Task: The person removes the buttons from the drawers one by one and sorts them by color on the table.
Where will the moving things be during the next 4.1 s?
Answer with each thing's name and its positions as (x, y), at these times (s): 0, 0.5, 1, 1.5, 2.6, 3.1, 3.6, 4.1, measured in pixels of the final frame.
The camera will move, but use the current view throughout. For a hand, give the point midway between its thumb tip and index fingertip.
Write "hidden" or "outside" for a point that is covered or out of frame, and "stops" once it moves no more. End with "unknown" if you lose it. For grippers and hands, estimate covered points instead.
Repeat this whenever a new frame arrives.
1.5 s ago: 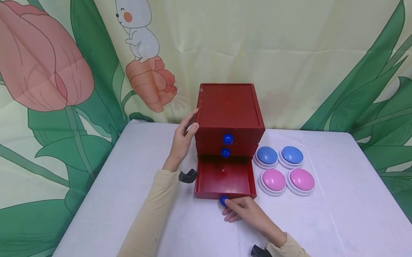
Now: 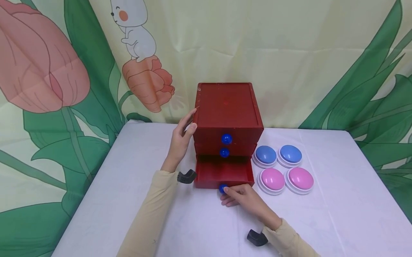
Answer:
red drawer with blue knob: (224, 181) (223, 175) (223, 170) (223, 166) (223, 160) stops
right hand: (224, 195) (224, 187) (224, 182) (223, 176) (223, 169) stops

